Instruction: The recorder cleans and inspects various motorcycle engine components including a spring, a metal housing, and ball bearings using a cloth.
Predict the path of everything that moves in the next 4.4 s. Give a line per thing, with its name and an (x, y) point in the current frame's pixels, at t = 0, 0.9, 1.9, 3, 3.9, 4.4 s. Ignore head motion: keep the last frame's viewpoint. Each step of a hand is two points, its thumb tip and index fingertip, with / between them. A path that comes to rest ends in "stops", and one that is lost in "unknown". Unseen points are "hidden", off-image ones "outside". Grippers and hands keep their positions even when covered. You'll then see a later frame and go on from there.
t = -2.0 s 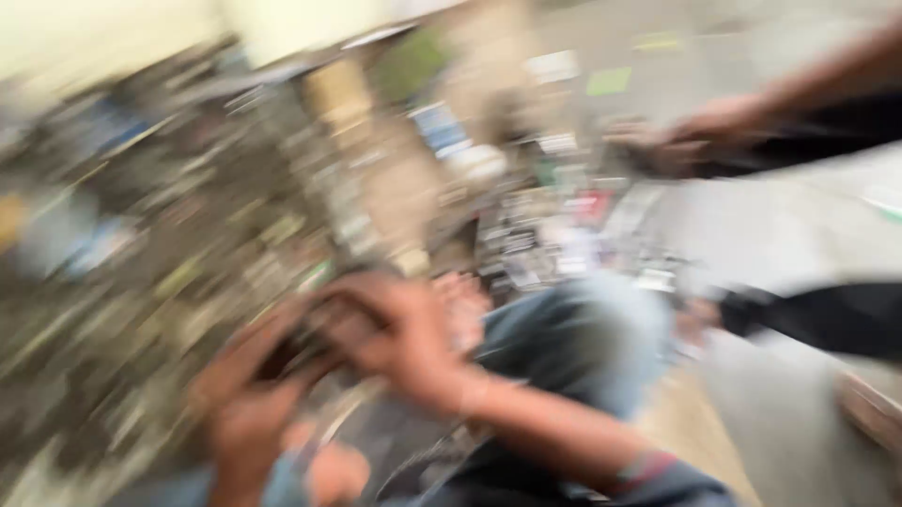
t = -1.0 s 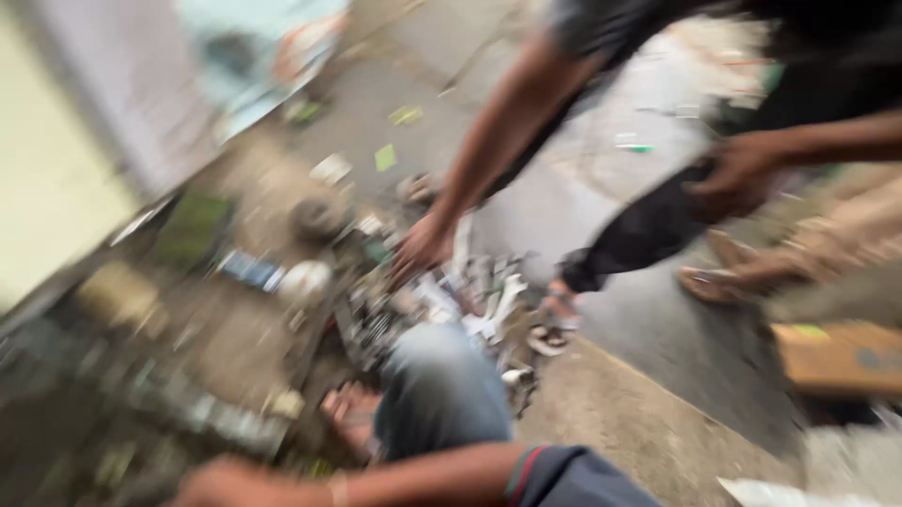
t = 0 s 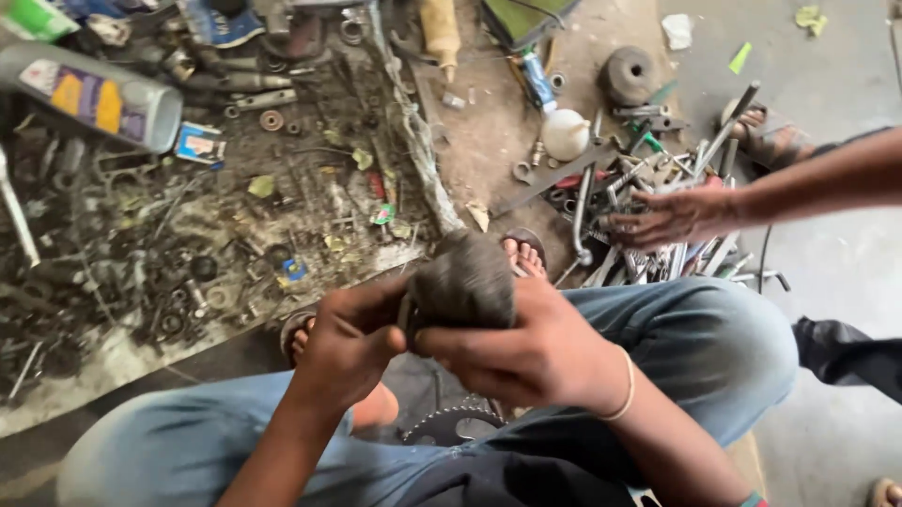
dark grey cloth rag: (465, 282) (493, 304) (483, 349) (502, 303) (529, 286) (475, 273)
large steel hex sleeve nut: (407, 313) (389, 357) (409, 380) (429, 334) (417, 295) hidden
left hand: (398, 339)/(430, 280) (375, 346)/(401, 332) (401, 397)/(415, 354) (428, 358)/(429, 312) (431, 317)/(414, 256) (417, 300)/(416, 263)
right hand: (454, 367)/(426, 341) (486, 372)/(473, 353) (471, 393)/(459, 380) (493, 322)/(484, 311) (519, 302)/(510, 285) (457, 286)/(450, 260)

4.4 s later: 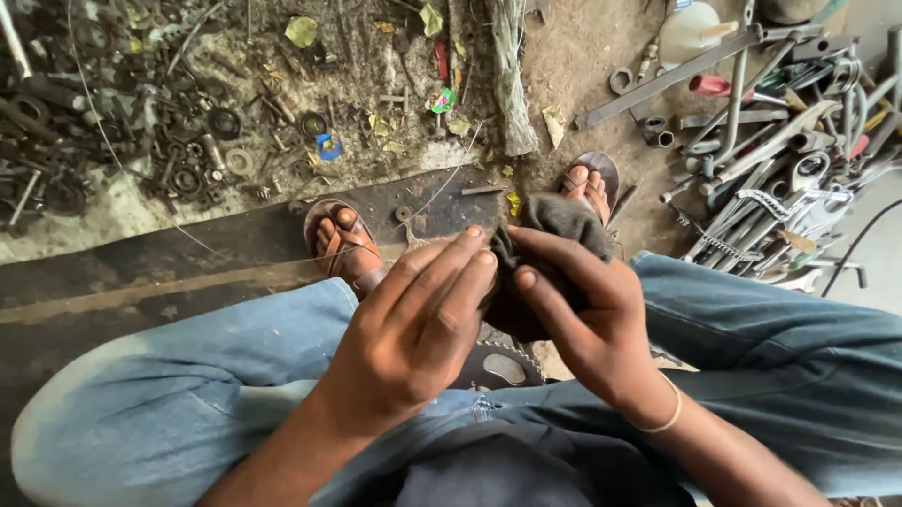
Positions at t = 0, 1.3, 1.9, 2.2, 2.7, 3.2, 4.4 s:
dark grey cloth rag: (550, 261) (543, 282) (542, 280) (564, 271) (581, 253) (572, 264) (564, 282)
large steel hex sleeve nut: hidden (511, 279) (517, 284) (515, 278) (508, 286) (485, 282) (475, 287)
left hand: (475, 293)/(487, 254) (500, 294)/(483, 237) (519, 305)/(501, 236) (508, 313)/(513, 229) (520, 335)/(507, 234) (506, 329)/(499, 237) (493, 340)/(481, 240)
right hand: (525, 274)/(518, 238) (528, 288)/(519, 259) (544, 292)/(522, 268) (554, 285)/(538, 258) (570, 274)/(561, 237) (534, 325)/(518, 292) (526, 331)/(522, 289)

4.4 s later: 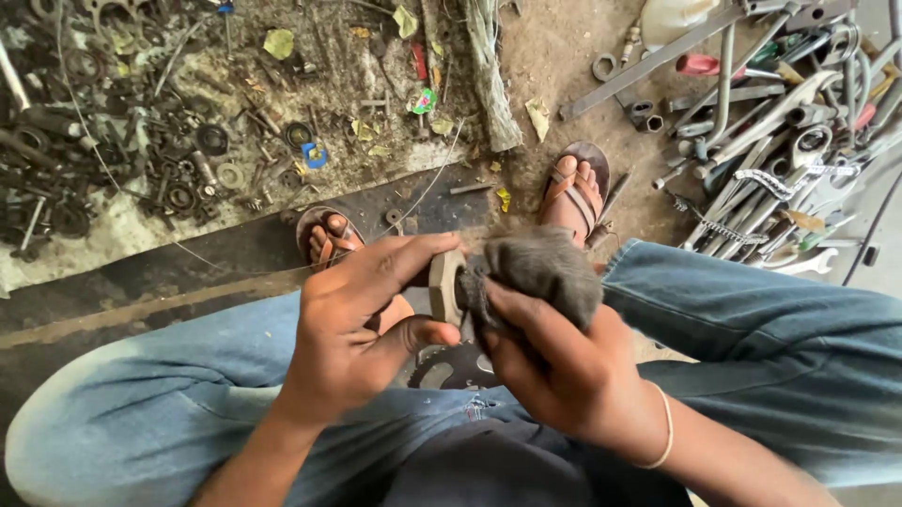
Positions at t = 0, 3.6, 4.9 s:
dark grey cloth rag: (538, 279) (554, 292) (519, 288)
large steel hex sleeve nut: (447, 287) hidden (484, 215)
right hand: (503, 330)/(497, 287) (560, 277)/(537, 248) (482, 326)/(461, 300)

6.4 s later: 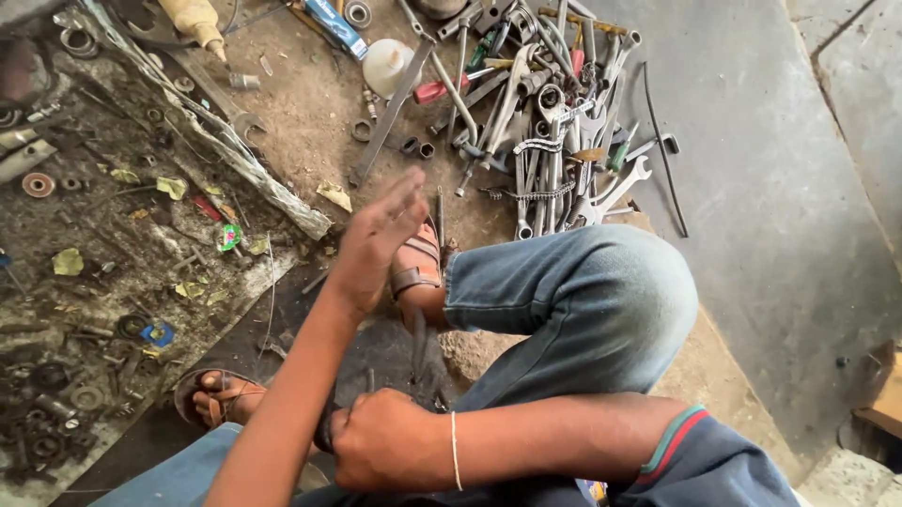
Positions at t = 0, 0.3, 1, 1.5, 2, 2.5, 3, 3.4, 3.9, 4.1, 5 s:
dark grey cloth rag: (402, 383) (366, 378) (364, 386) (369, 371) (364, 367) (310, 242) (230, 352) (237, 365) (251, 370) (234, 392) (314, 457)
large steel hex sleeve nut: (429, 219) (547, 157) stops
T-shaped metal pin: hidden hidden hidden hidden hidden (151, 200) (161, 232) (172, 264) (190, 318) (211, 349) (239, 370)
left hand: (416, 208)/(421, 181) (258, 226)/(264, 218) (210, 273)/(173, 260) (202, 227)/(200, 225) (205, 232)/(200, 222) (128, 241)/(145, 220) (172, 372)/(147, 354) (90, 392)/(81, 365) (160, 390)/(156, 350) (172, 392)/(148, 374) (214, 456)/(210, 422)
right hand: (365, 468)/(376, 450) (371, 467)/(382, 452) (382, 449)/(378, 440) (381, 440)/(381, 427) (383, 432)/(377, 420) (304, 285)/(269, 240) (201, 338)/(170, 282) (211, 385)/(208, 347) (250, 335)/(204, 272) (232, 387)/(174, 311) (278, 440)/(263, 408)

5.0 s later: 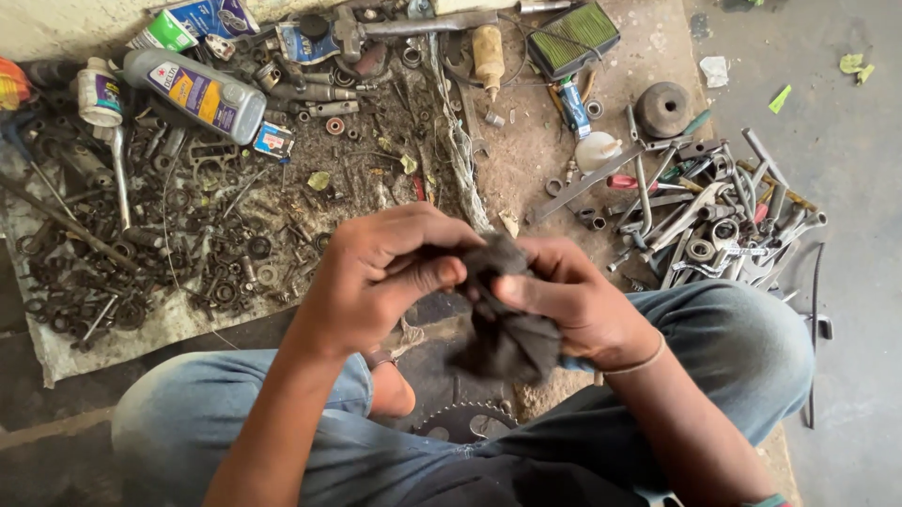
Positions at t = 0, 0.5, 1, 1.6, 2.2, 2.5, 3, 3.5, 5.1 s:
dark grey cloth rag: (503, 317) (514, 333) (497, 377) (480, 420) (485, 421) (486, 408) (526, 311) (451, 369) hidden
T-shaped metal pin: (494, 232) (499, 244) (446, 213) hidden hidden hidden hidden hidden hidden
left hand: (464, 272)/(474, 250) (475, 241)/(483, 234) (434, 194)/(435, 195) (533, 218)/(518, 213) (419, 228)/(418, 224) (420, 229)/(419, 221) (423, 235)/(423, 217) (417, 352)/(417, 326) unknown
right hand: (496, 288)/(477, 274) (520, 271)/(488, 274) (436, 495)/(442, 482) (481, 506)/(480, 491) (485, 487)/(489, 478) (477, 476)/(487, 464) (529, 297)/(514, 299) (451, 355)/(434, 308) unknown

